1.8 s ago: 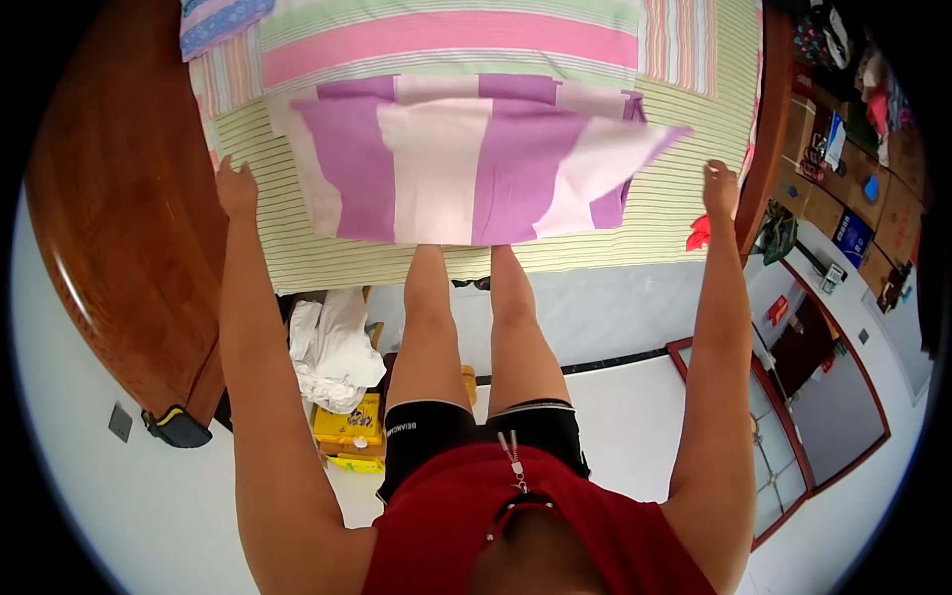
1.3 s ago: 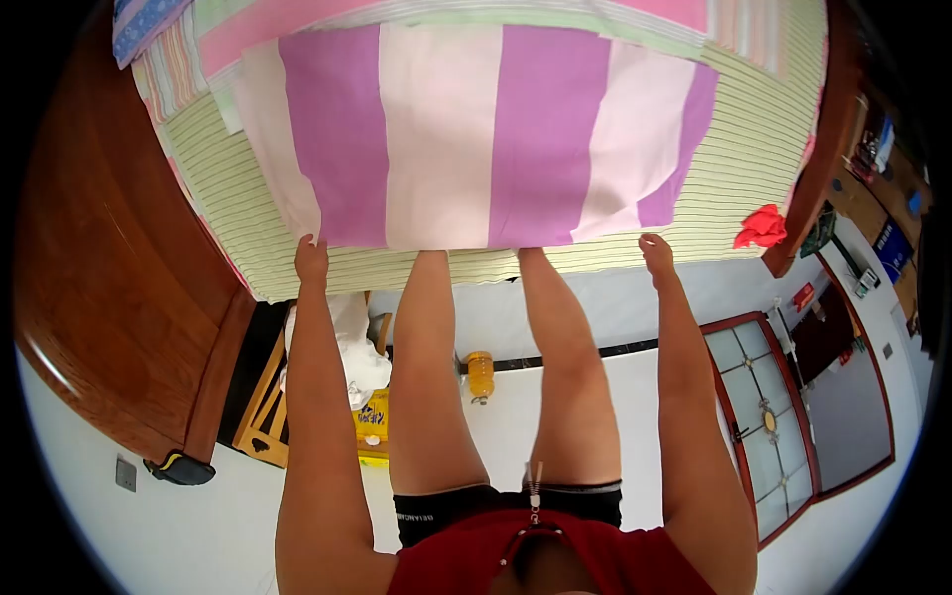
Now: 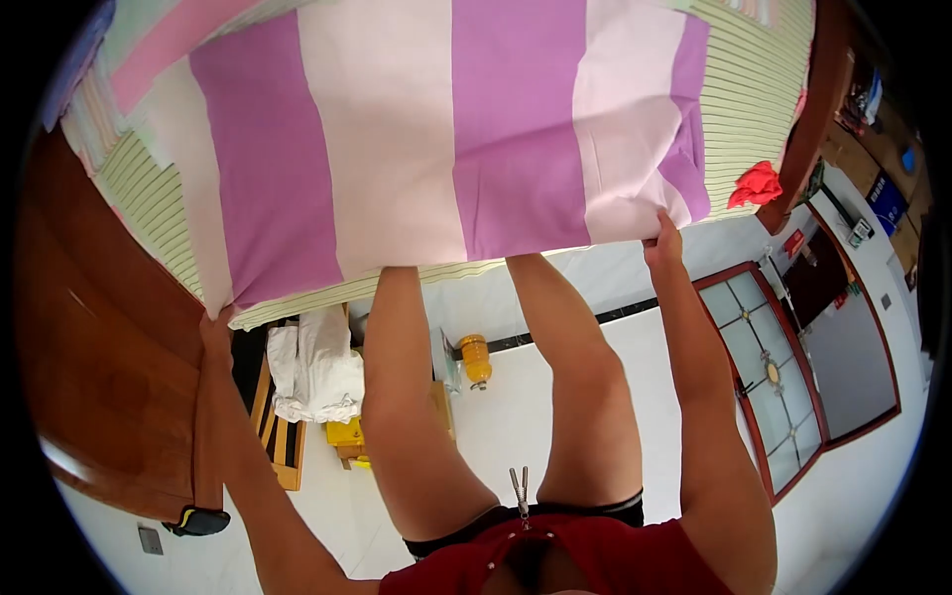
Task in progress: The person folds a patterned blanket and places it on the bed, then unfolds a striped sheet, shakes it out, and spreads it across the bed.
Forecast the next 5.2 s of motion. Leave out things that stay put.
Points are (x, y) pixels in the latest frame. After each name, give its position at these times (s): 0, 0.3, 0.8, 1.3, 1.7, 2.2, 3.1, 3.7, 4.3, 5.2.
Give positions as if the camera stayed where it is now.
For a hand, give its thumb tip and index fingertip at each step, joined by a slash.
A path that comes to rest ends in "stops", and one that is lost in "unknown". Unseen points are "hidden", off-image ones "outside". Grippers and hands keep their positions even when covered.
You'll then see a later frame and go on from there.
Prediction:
purple and pale pink striped sheet: (446, 146) (467, 187) (419, 396) (370, 346) (331, 338) (351, 317) (363, 57) (405, 119) (400, 96) (400, 96)
left hand: (228, 308)/(226, 297) (152, 392)/(154, 377) (160, 496)/(164, 498) (140, 508)/(140, 508) (121, 502)/(117, 501) (98, 474)/(94, 472) (83, 395)/(84, 398) (205, 322)/(198, 325) (247, 342)/(227, 330) (372, 493)/(347, 473)
right hand: (662, 207)/(658, 206) (752, 268)/(744, 257) (641, 414)/(676, 377) (568, 368)/(551, 361) (548, 314)/(529, 306) (655, 351)/(636, 343) (829, 222)/(846, 209) (686, 200)/(711, 176) (663, 240)/(673, 223) (775, 333)/(771, 308)

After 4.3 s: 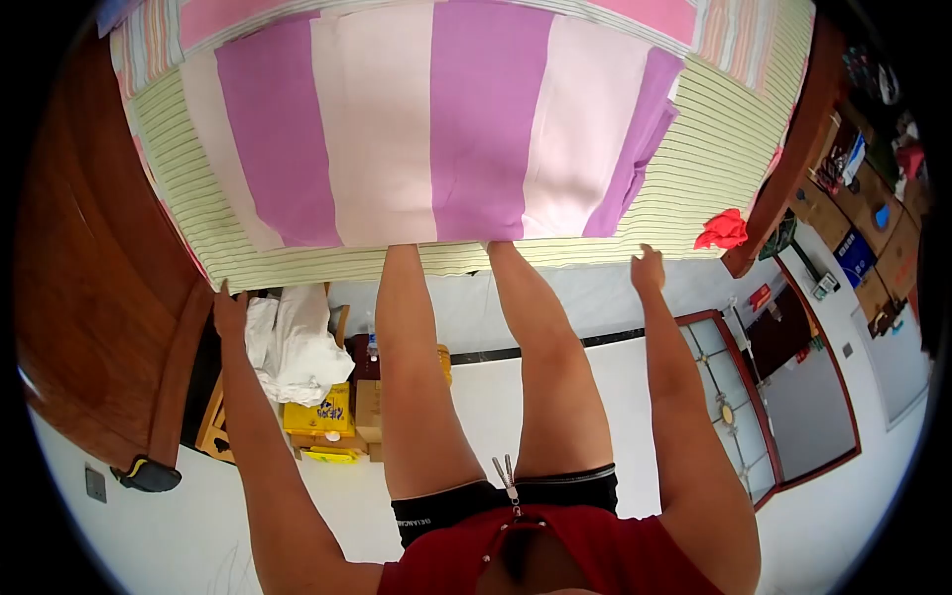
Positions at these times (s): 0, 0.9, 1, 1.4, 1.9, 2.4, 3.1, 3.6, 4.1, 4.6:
left hand: (242, 292)/(224, 278) (357, 435)/(335, 413) (362, 435)/(342, 412) (363, 423)/(340, 382) (330, 425)/(312, 398) (583, 447)/(564, 431) (606, 467)/(587, 453) (411, 504)/(401, 490) (317, 497)/(311, 479) (265, 312)/(263, 307)
right hand: (632, 258)/(642, 245) (724, 331)/(721, 311) (738, 323)/(734, 300) (803, 362)/(800, 318) (832, 311)/(827, 273) (885, 183)/(877, 158) (895, 243)/(886, 207) (752, 337)/(742, 290) (201, 307)/(200, 252) (288, 256)/(292, 239)

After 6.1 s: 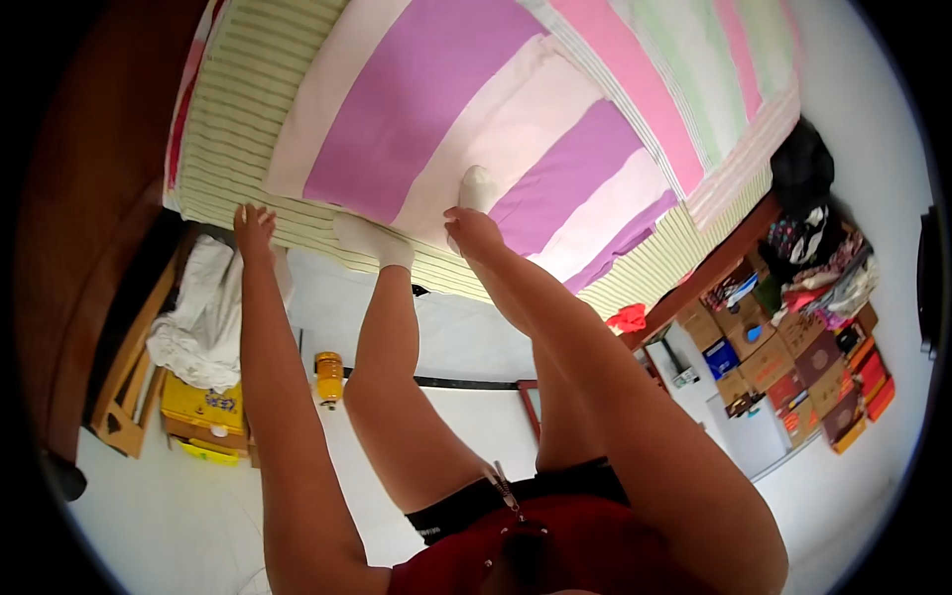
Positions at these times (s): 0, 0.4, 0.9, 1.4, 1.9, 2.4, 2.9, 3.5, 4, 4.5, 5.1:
left hand: (249, 203)/(246, 202) (258, 326)/(259, 307) (220, 309)/(226, 256) (571, 447)/(527, 383) (699, 417)/(698, 393) (751, 342)/(746, 319) (665, 438)/(655, 426) (595, 455)/(587, 449) (577, 463)/(571, 457) (559, 452)/(553, 446) (434, 433)/(427, 427)
right hand: (448, 226)/(447, 217) (595, 258)/(590, 242) (611, 376)/(609, 359) (619, 419)/(618, 408) (651, 422)/(649, 414) (682, 424)/(682, 414) (727, 379)/(726, 370) (756, 360)/(755, 348) (703, 382)/(701, 373) (707, 329)/(706, 318) (600, 329)/(601, 318)

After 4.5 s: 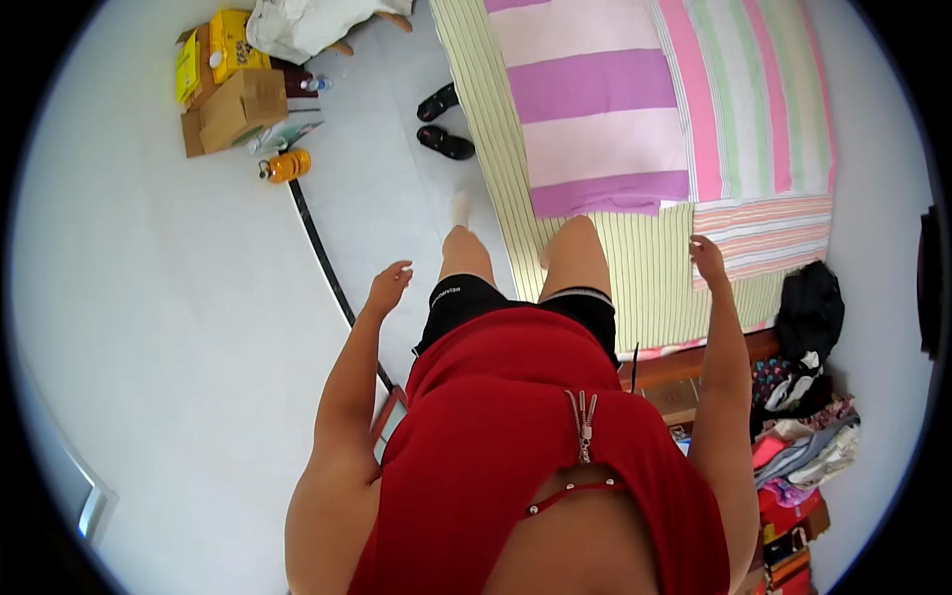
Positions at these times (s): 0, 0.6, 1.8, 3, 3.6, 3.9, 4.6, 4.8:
purple and pale pink striped sheet: (592, 89) (592, 89) (592, 89) (592, 89) (592, 89) (572, 69) (549, 57) (542, 60)
left hand: (410, 273)/(410, 265) (327, 168)/(329, 163) (329, 92)/(332, 86) (406, 26)/(409, 26) outside/(458, 2) outside outside outside
right hand: (690, 246)/(691, 239) (571, 152)/(578, 146) (518, 121)/(524, 117) (484, 132)/(491, 133) (502, 91)/(505, 94) (512, 65)/(506, 68) (507, 57)/(508, 64) (504, 67)/(502, 71)

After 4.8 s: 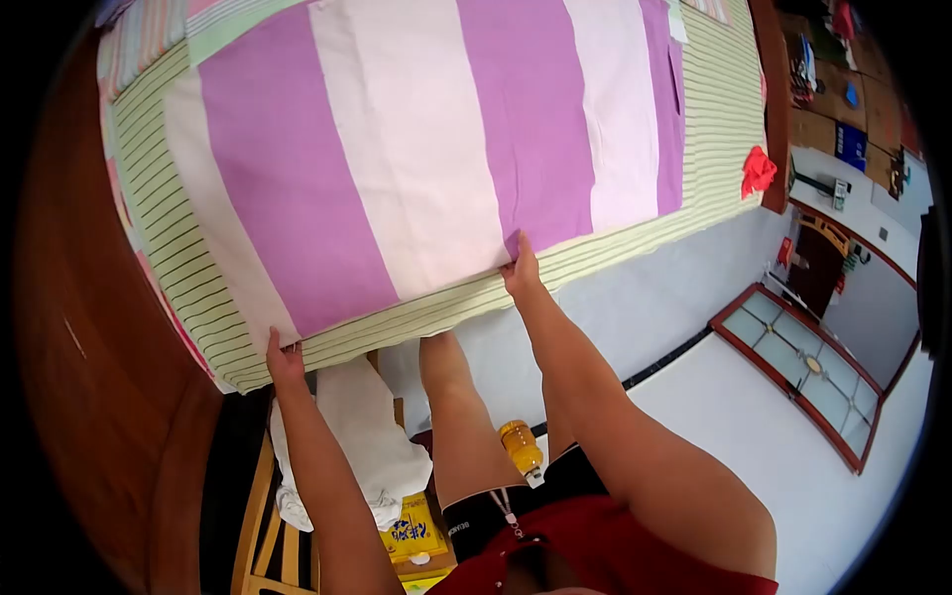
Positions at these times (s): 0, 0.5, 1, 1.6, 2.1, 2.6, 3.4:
purple and pale pink striped sheet: (446, 156) (455, 157) (459, 161) (463, 152) (456, 146) (496, 128) (454, 176)
left hand: (271, 328)/(273, 325) (255, 337)/(256, 331) (265, 342)/(273, 336) (387, 218)/(362, 200) unknown
right hand: (520, 234)/(513, 233) (610, 205)/(598, 206) (682, 191)/(684, 189) (664, 148)/(667, 137) (659, 112)/(678, 106) (665, 99)/(666, 103) (671, 71)/(675, 71)

